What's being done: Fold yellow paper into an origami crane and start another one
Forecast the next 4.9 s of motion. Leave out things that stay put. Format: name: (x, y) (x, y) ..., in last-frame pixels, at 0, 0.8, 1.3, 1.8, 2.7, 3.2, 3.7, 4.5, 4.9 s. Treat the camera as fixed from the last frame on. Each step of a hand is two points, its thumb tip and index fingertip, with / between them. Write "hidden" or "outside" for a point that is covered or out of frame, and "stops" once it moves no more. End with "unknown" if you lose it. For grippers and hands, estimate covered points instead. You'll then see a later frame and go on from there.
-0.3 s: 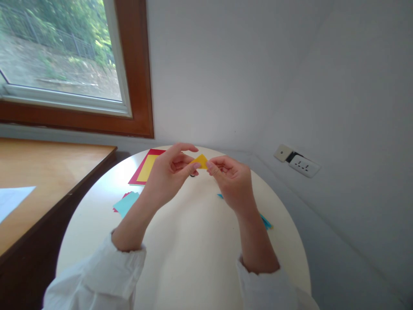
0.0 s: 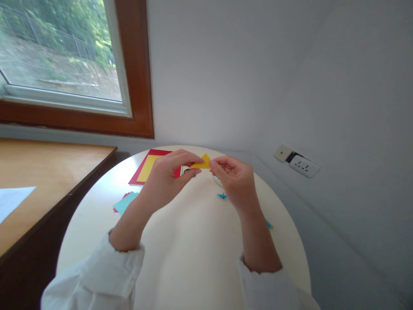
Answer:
right hand: (210, 161)/(208, 166) (204, 165)/(205, 154) (205, 164)/(206, 155) (206, 163)/(205, 155) (206, 164)/(206, 155) (207, 165)/(208, 159) (206, 170)/(205, 167) (208, 165)/(208, 162) (209, 162)/(209, 162)

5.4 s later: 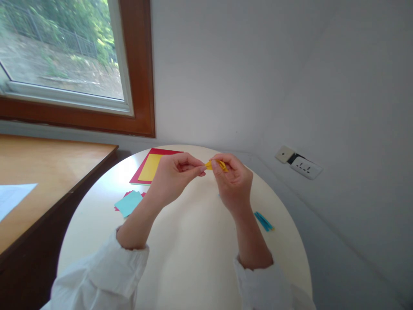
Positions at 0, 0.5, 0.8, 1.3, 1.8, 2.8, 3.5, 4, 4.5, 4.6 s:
folded yellow origami paper: (215, 164) (215, 164) (216, 165) (217, 166) (217, 166) (217, 166) (215, 163) (213, 165) (204, 158) (204, 158)
left hand: (208, 169)/(205, 170) (208, 166)/(201, 163) (210, 167)/(201, 164) (214, 171)/(203, 163) (216, 169)/(202, 164) (215, 168)/(202, 165) (211, 165)/(200, 163) (209, 165)/(196, 167) (201, 161)/(194, 161) (203, 162)/(198, 158)

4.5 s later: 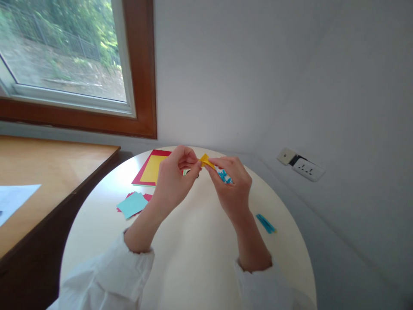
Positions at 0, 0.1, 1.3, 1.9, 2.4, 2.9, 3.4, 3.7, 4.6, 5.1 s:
folded yellow origami paper: (206, 160) (206, 161) (199, 167) (198, 163) (195, 165) (193, 165) (190, 165) (188, 164) stops
left hand: (203, 164)/(196, 163) (204, 164)/(199, 161) (203, 169)/(205, 169) (199, 167)/(202, 167) (203, 167)/(199, 168) (209, 165)/(200, 169) (199, 164)/(198, 168) (202, 164)/(196, 161) (205, 163)/(194, 162) (198, 161)/(192, 161)
right hand: (210, 166)/(206, 163) (212, 165)/(206, 162) (210, 171)/(206, 169) (206, 168)/(203, 166) (206, 167)/(207, 165) (205, 168)/(207, 167) (203, 167)/(204, 168) (201, 166)/(203, 167) stops

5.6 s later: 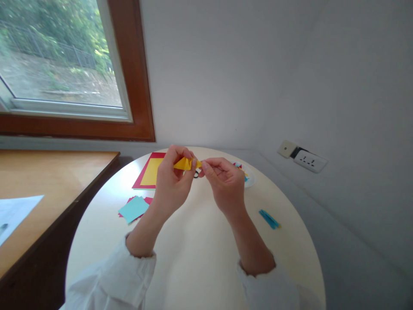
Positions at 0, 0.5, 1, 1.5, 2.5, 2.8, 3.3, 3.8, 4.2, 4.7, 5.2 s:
folded yellow origami paper: (187, 164) (187, 164) (187, 165) (199, 159) (207, 157) (209, 157) (208, 152) (207, 152) (204, 151) (209, 159) (211, 159)
left hand: (199, 160)/(190, 161) (200, 160)/(190, 161) (203, 164)/(195, 163) (198, 164)/(195, 164) (205, 163)/(197, 164) (207, 162)/(197, 163) (206, 162)/(197, 160) (207, 161)/(197, 160) (200, 162)/(191, 158) (202, 169)/(196, 158) (207, 166)/(195, 155)
right hand: (202, 163)/(201, 165) (201, 162)/(200, 165) (199, 164)/(199, 167) (207, 160)/(207, 163) (209, 161)/(205, 165) (211, 162)/(203, 160) (212, 164)/(199, 157) (210, 163)/(198, 154) (210, 166)/(195, 156) (210, 158)/(211, 158) (207, 158)/(209, 156)

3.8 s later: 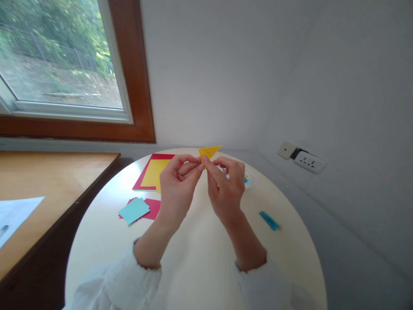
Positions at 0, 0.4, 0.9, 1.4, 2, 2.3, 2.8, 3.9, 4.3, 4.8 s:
folded yellow origami paper: (208, 154) (204, 153) (209, 161) (211, 162) (206, 163) (204, 164) (202, 164) (199, 165) (199, 167) (202, 169)
left hand: (207, 164)/(197, 162) (200, 164)/(191, 160) (202, 171)/(197, 160) (207, 169)/(195, 157) (203, 168)/(195, 155) (201, 167)/(195, 156) (202, 166)/(194, 158) (201, 161)/(191, 156) (202, 164)/(200, 165) (202, 164)/(200, 167)
right hand: (211, 165)/(198, 156) (210, 168)/(195, 158) (211, 161)/(211, 160) (207, 161)/(209, 158) (207, 163)/(205, 164) (206, 166)/(206, 167) (206, 164)/(204, 166) (201, 167)/(201, 169) (200, 168)/(200, 172) (201, 168)/(202, 173)

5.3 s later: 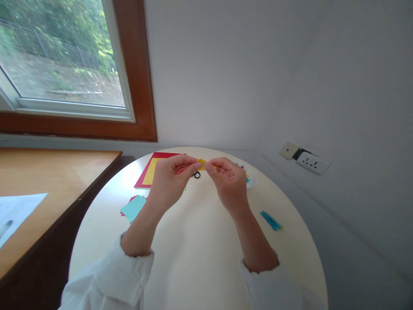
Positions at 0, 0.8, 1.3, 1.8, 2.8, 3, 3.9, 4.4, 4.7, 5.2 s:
folded yellow origami paper: (201, 164) (206, 166) (213, 164) (214, 163) (213, 164) (212, 165) stops
left hand: (202, 164)/(203, 167) (206, 167)/(208, 172) (206, 168)/(207, 170) (205, 168)/(203, 171) (202, 164)/(203, 166) (201, 164)/(202, 165) (199, 164)/(202, 166) (204, 168)/(203, 172) (208, 170)/(203, 171) (211, 168)/(202, 170)
right hand: (204, 164)/(204, 167) (210, 161)/(208, 165) (209, 161)/(211, 155) (212, 160)/(216, 152) (206, 163)/(206, 157) (202, 166)/(205, 159) (207, 163)/(208, 163) (209, 161)/(209, 166) (210, 163)/(209, 168) (210, 163)/(209, 163)

